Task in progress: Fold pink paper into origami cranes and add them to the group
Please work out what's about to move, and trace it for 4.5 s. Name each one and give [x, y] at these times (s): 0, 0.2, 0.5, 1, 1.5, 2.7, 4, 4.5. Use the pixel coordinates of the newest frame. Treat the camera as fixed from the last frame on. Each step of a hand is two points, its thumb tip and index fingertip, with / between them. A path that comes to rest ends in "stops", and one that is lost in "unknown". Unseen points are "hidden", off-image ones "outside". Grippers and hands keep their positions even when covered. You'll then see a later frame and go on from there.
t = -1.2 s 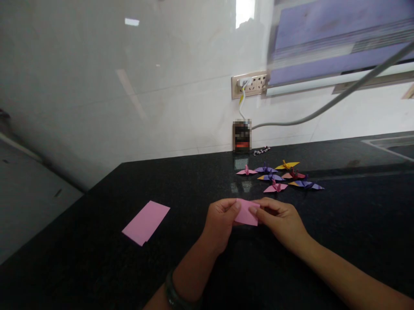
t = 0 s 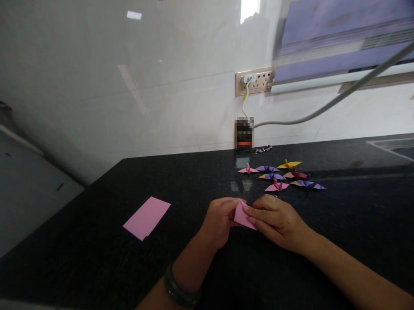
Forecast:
folded pink origami paper: [244, 215] [245, 218] [244, 213] [244, 212] [243, 211] [247, 218] [257, 221] [248, 207]
left hand: [240, 200]/[249, 204] [245, 202]/[247, 205] [244, 200]/[246, 201] [242, 199]/[245, 200] [250, 209]/[247, 203] [247, 205]/[248, 207] [254, 215]/[256, 215] [245, 204]/[245, 202]
right hand: [256, 220]/[242, 210] [255, 218]/[243, 213] [251, 212]/[251, 217] [252, 212]/[254, 221] [252, 213]/[254, 223] [252, 214]/[258, 226] [257, 213]/[251, 210] [263, 212]/[252, 210]

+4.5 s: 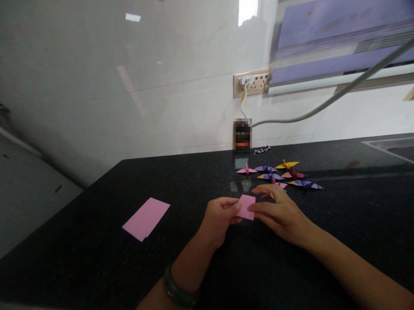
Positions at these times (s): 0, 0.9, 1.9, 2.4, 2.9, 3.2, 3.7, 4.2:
folded pink origami paper: [246, 207] [249, 210] [245, 212] [245, 213] [246, 212] [246, 213] stops
left hand: [243, 203]/[244, 202] [248, 211]/[247, 208] [242, 202]/[248, 203] [245, 202]/[250, 203] [245, 204]/[249, 203] [243, 200]/[249, 207] stops
right hand: [261, 211]/[250, 210] [256, 204]/[252, 194] [248, 212]/[250, 217] [247, 213]/[251, 224] [245, 218]/[248, 227] [246, 219]/[250, 227] [246, 221]/[253, 230] [247, 221]/[253, 230]

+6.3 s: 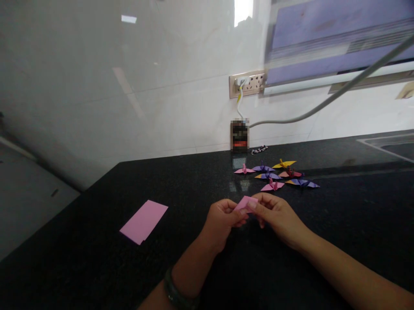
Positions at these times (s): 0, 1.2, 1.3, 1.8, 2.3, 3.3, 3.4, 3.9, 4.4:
folded pink origami paper: [246, 205] [249, 202] [249, 202] [254, 208] [247, 209] [248, 213] [249, 215] [251, 214] [249, 209]
left hand: [248, 210]/[242, 213] [247, 208]/[252, 217] [248, 210]/[252, 219] [254, 215]/[260, 229] [244, 206]/[247, 206] [247, 209]/[244, 205] [247, 210]/[243, 207] [245, 206]/[247, 204] [249, 209]/[250, 208]
right hand: [250, 204]/[249, 208] [253, 205]/[264, 216] [252, 206]/[260, 215] [252, 204]/[249, 208] [250, 206]/[249, 208] [249, 208]/[249, 206] [250, 209]/[249, 207] [256, 208]/[254, 210] [252, 211]/[248, 207]

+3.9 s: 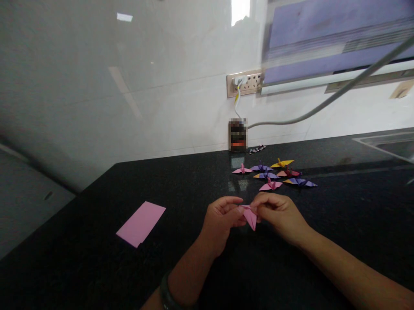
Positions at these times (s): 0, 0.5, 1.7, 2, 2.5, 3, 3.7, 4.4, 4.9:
folded pink origami paper: [250, 215] [247, 210] [248, 215] [247, 211] [246, 209] [245, 208] [243, 210] [248, 216] [244, 212]
left hand: [243, 207]/[245, 205] [247, 210]/[249, 208] [246, 209]/[248, 210] [250, 213]/[252, 220] [252, 216]/[253, 217] [249, 208]/[249, 219] [248, 209]/[247, 223] [246, 212]/[247, 225] [243, 205]/[242, 206]
right hand: [254, 208]/[253, 211] [250, 212]/[246, 207] [251, 209]/[249, 216] [250, 206]/[249, 213] [249, 207]/[250, 214] [248, 206]/[250, 213] [246, 208]/[249, 217] [250, 210]/[242, 204] [249, 210]/[248, 207]

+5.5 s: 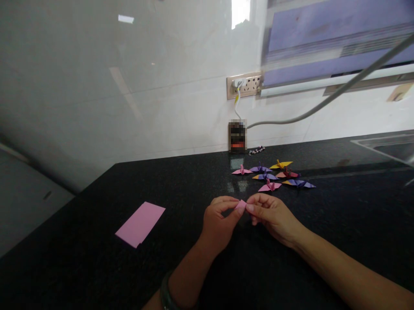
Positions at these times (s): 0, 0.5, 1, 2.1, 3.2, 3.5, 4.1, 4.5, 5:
folded pink origami paper: [241, 207] [244, 213] [244, 213] [247, 217] [243, 212] [243, 214] [244, 217] [246, 218] [245, 221]
left hand: [243, 209]/[246, 207] [244, 207]/[247, 206] [244, 208]/[242, 205] [241, 206]/[245, 211] [245, 212]/[244, 209] [243, 211]/[245, 213] [245, 210]/[245, 214] [244, 212]/[246, 215] [245, 212]/[247, 218]
right hand: [247, 207]/[247, 206] [248, 208]/[247, 210] [247, 209]/[247, 210] [250, 210]/[249, 211] [245, 212]/[244, 213] [244, 214]/[243, 214] [246, 214]/[246, 219] [247, 213]/[248, 217] [247, 214]/[249, 221]

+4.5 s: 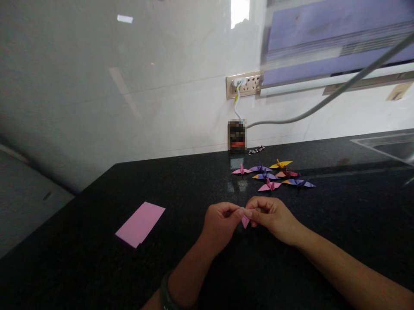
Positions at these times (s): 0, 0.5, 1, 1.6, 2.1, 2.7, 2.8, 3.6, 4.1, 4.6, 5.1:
folded pink origami paper: [245, 218] [245, 220] [243, 217] [244, 216] [244, 218] [242, 218] [242, 218] [242, 212] [237, 214] [236, 215] [238, 212]
left hand: [244, 211]/[246, 215] [244, 211]/[246, 217] [241, 208]/[242, 213] [238, 207]/[241, 214] [242, 210]/[246, 216] [242, 209]/[243, 214] [241, 209]/[243, 215] [243, 209]/[243, 216] [231, 197]/[234, 208] [232, 198]/[235, 210] [229, 196]/[237, 202]
right hand: [246, 213]/[247, 217] [246, 214]/[249, 221] [246, 210]/[245, 215] [248, 207]/[249, 217] [245, 217]/[247, 227] [246, 211]/[244, 221] [246, 211]/[246, 220] [246, 208]/[242, 205] [243, 220]/[238, 202] [241, 219]/[238, 214] [243, 212]/[241, 213]

